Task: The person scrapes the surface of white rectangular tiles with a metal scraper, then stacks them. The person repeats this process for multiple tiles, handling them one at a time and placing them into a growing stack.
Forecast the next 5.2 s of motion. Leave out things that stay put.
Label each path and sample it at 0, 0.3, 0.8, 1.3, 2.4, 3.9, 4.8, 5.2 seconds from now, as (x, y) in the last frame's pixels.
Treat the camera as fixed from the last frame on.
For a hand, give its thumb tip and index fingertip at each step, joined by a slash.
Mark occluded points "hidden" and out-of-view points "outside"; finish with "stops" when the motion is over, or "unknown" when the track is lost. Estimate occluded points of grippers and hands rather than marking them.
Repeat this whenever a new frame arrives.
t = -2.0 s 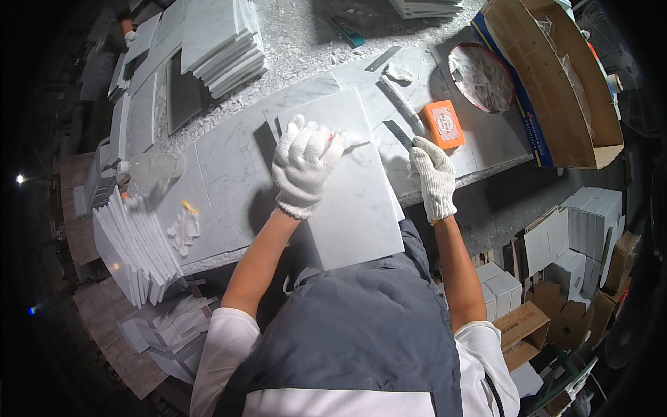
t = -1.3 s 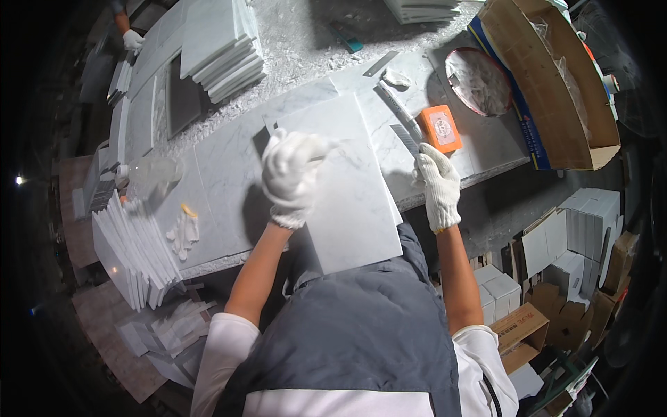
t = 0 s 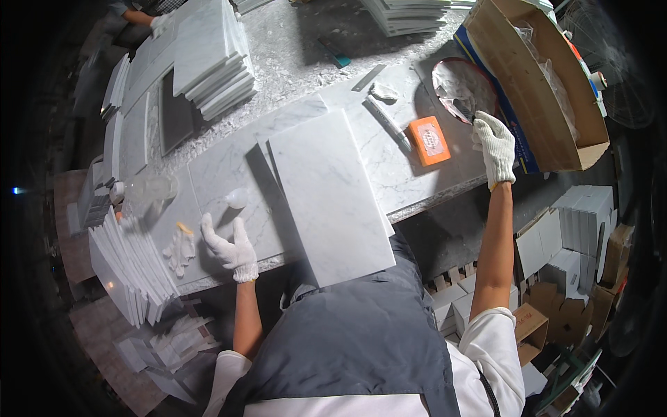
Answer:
metal scraper blade: (466, 112) (431, 138) (386, 162) (386, 164) (461, 136) (344, 149) (395, 165) (440, 165)
left hand: (237, 219)/(207, 216) (282, 201)/(264, 189) (341, 184)/(334, 159) (340, 183)/(332, 159) (367, 174)/(342, 135) (398, 245)/(396, 223) (381, 248)/(387, 226) (408, 257)/(409, 228)
right hand: (477, 122)/(476, 115) (449, 150)/(446, 140) (404, 172)/(403, 162) (410, 174)/(407, 163) (468, 165)/(467, 150) (369, 153)/(363, 140) (417, 171)/(410, 162) (450, 192)/(447, 174)

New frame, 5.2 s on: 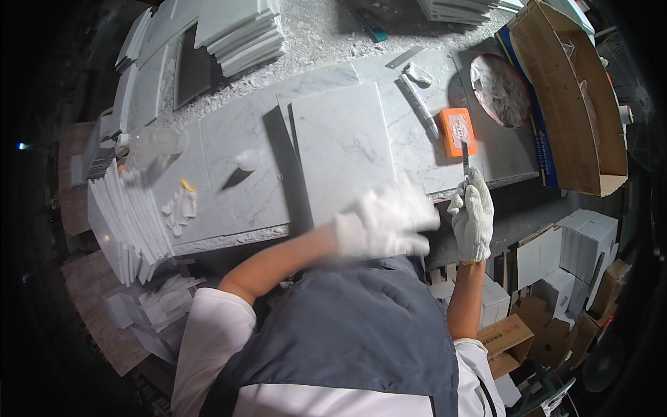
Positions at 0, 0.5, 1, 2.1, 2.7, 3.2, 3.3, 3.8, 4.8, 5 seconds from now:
metal scraper blade: (465, 158) (392, 196) (463, 172) (370, 162) (442, 128) (364, 93) (366, 105) (369, 120) (370, 110) (373, 110)
left hand: (420, 248)/(425, 218) (407, 212)/(411, 207) (378, 165)/(371, 133) (417, 261)/(412, 248) (401, 252)/(395, 252) (398, 270)/(386, 271) (399, 270)/(386, 272) (395, 270)/(388, 271) (402, 275)/(392, 273) (405, 270)/(401, 268)
right hand: (470, 188)/(469, 169) (405, 219)/(411, 186) (461, 192)/(458, 182) (395, 169)/(384, 144) (437, 152)/(433, 144) (383, 116)/(376, 100) (383, 124)/(377, 108) (382, 136)/(380, 122) (382, 132)/(381, 115) (384, 135)/(385, 117)

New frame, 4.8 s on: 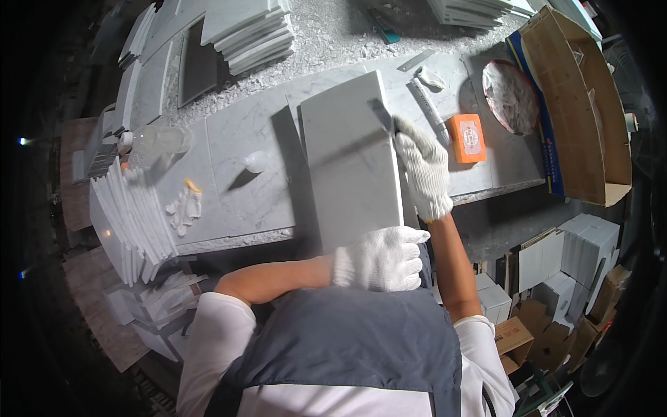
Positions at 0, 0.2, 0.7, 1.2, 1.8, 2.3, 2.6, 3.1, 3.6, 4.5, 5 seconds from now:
white marble tile: (354, 170) (354, 171) (355, 171) (355, 171) (362, 169) (362, 168) (362, 168) (360, 164) (316, 181) (316, 175) (368, 154)
metal scraper blade: (382, 115) (386, 114) (384, 97) (383, 111) (473, 152) (482, 166) (484, 175) (477, 155) (298, 124) (300, 130) (463, 149)
left hand: (411, 281)/(402, 279) (415, 277)/(411, 274) (411, 248)/(413, 255) (408, 276)/(397, 274) (427, 245)/(430, 243) (434, 261)/(429, 242) (436, 254)/(419, 236) (440, 272)/(421, 257) (395, 300)/(385, 279) (399, 290)/(385, 277) (464, 241)/(450, 223)
right hand: (394, 137)/(393, 120) (396, 140)/(397, 121) (395, 121)/(394, 106) (395, 136)/(393, 116) (469, 182)/(468, 162) (476, 184)/(469, 174) (469, 188)/(463, 180) (459, 174)/(451, 166) (322, 151)/(313, 126) (319, 159)/(306, 133) (469, 182)/(457, 160)

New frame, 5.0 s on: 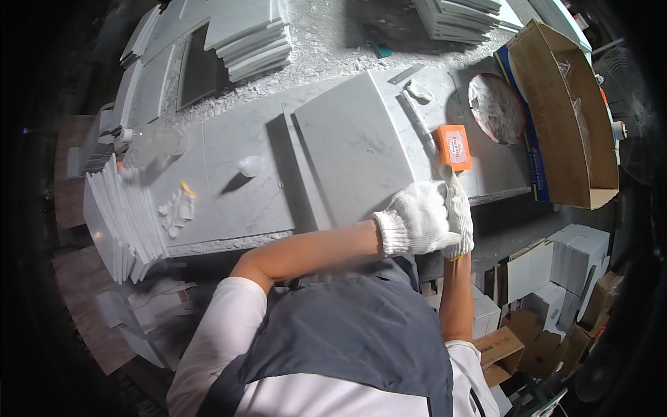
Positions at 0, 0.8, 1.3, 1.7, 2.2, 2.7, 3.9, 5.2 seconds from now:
white marble tile: (357, 162) (353, 176) stops
metal scraper blade: (449, 158) (483, 151) (493, 129) (486, 124) (487, 125) (425, 152) (404, 147) (414, 141)
small plastic squeeze bottle: (250, 167) (250, 167) (250, 167) (250, 167) (250, 167) (250, 167) (250, 167) (263, 156)
left hand: (449, 245)/(435, 228) (433, 251)/(437, 235) (396, 218)/(402, 195) (394, 217)/(399, 194) (394, 216)/(400, 192) (400, 214)/(407, 192) (396, 215)/(402, 197) (274, 161)/(254, 150)
right hand: (454, 190)/(443, 170) (481, 177)/(486, 162) (503, 143)/(505, 137) (497, 134)/(496, 131) (499, 136)/(498, 132) (444, 168)/(441, 159) (421, 163)/(421, 154) (429, 158)/(429, 148)

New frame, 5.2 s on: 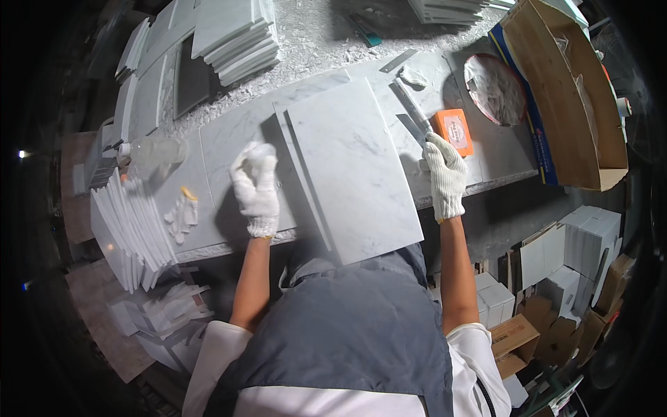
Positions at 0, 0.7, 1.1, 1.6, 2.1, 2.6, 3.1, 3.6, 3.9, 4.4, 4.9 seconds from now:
metal scraper blade: (412, 129) (411, 125) (411, 126) (411, 125) (411, 126) (411, 126) (481, 136) (488, 108) (486, 108) (485, 108) (475, 123)
small plastic squeeze bottle: (258, 157) (339, 128) (344, 129) (347, 129) (347, 129) (343, 129) (232, 158) (239, 165) stops
left hand: (270, 161)/(250, 152) (348, 130)/(352, 119) (353, 129)/(355, 118) (347, 128)/(356, 120) (347, 127)/(357, 121) (354, 130)/(353, 119) (244, 155)/(227, 152) (249, 169)/(223, 162) (252, 184)/(222, 176) (277, 187)/(259, 176) (357, 185)/(351, 164)
right hand: (428, 145)/(429, 136) (425, 143)/(427, 132) (425, 143)/(427, 132) (427, 140)/(429, 129) (425, 143)/(427, 132) (426, 143)/(428, 132) (488, 154)/(491, 145) (500, 117)/(502, 110) (498, 117)/(498, 113) (499, 120)/(498, 116) (490, 138)/(487, 128)

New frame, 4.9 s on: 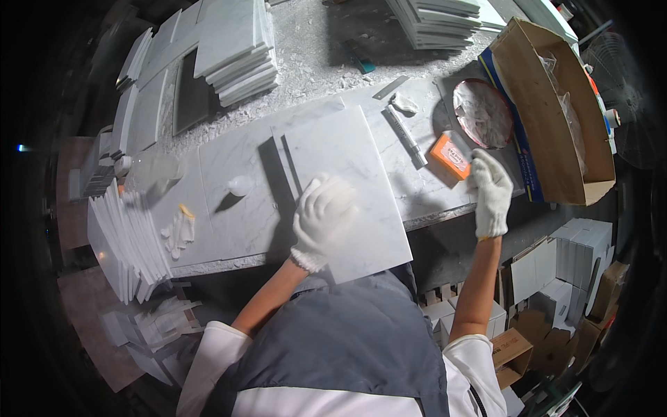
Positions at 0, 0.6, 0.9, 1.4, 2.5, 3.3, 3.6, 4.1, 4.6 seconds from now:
metal scraper blade: (463, 147) (400, 161) (399, 161) (435, 154) (389, 189) (447, 160) (392, 133) (361, 140) (360, 145)
left hand: (349, 208)/(344, 188) (354, 208)/(355, 191) (355, 208)/(356, 192) (361, 189)/(350, 158) (396, 199)/(394, 198) (419, 280)/(426, 256) (403, 267)/(419, 249) stops
right hand: (476, 161)/(474, 152) (414, 176)/(414, 165) (415, 175)/(416, 164) (448, 175)/(450, 164) (401, 212)/(402, 188) (452, 181)/(451, 166) (412, 150)/(410, 137) (386, 142)/(379, 132) (387, 148)/(379, 136)

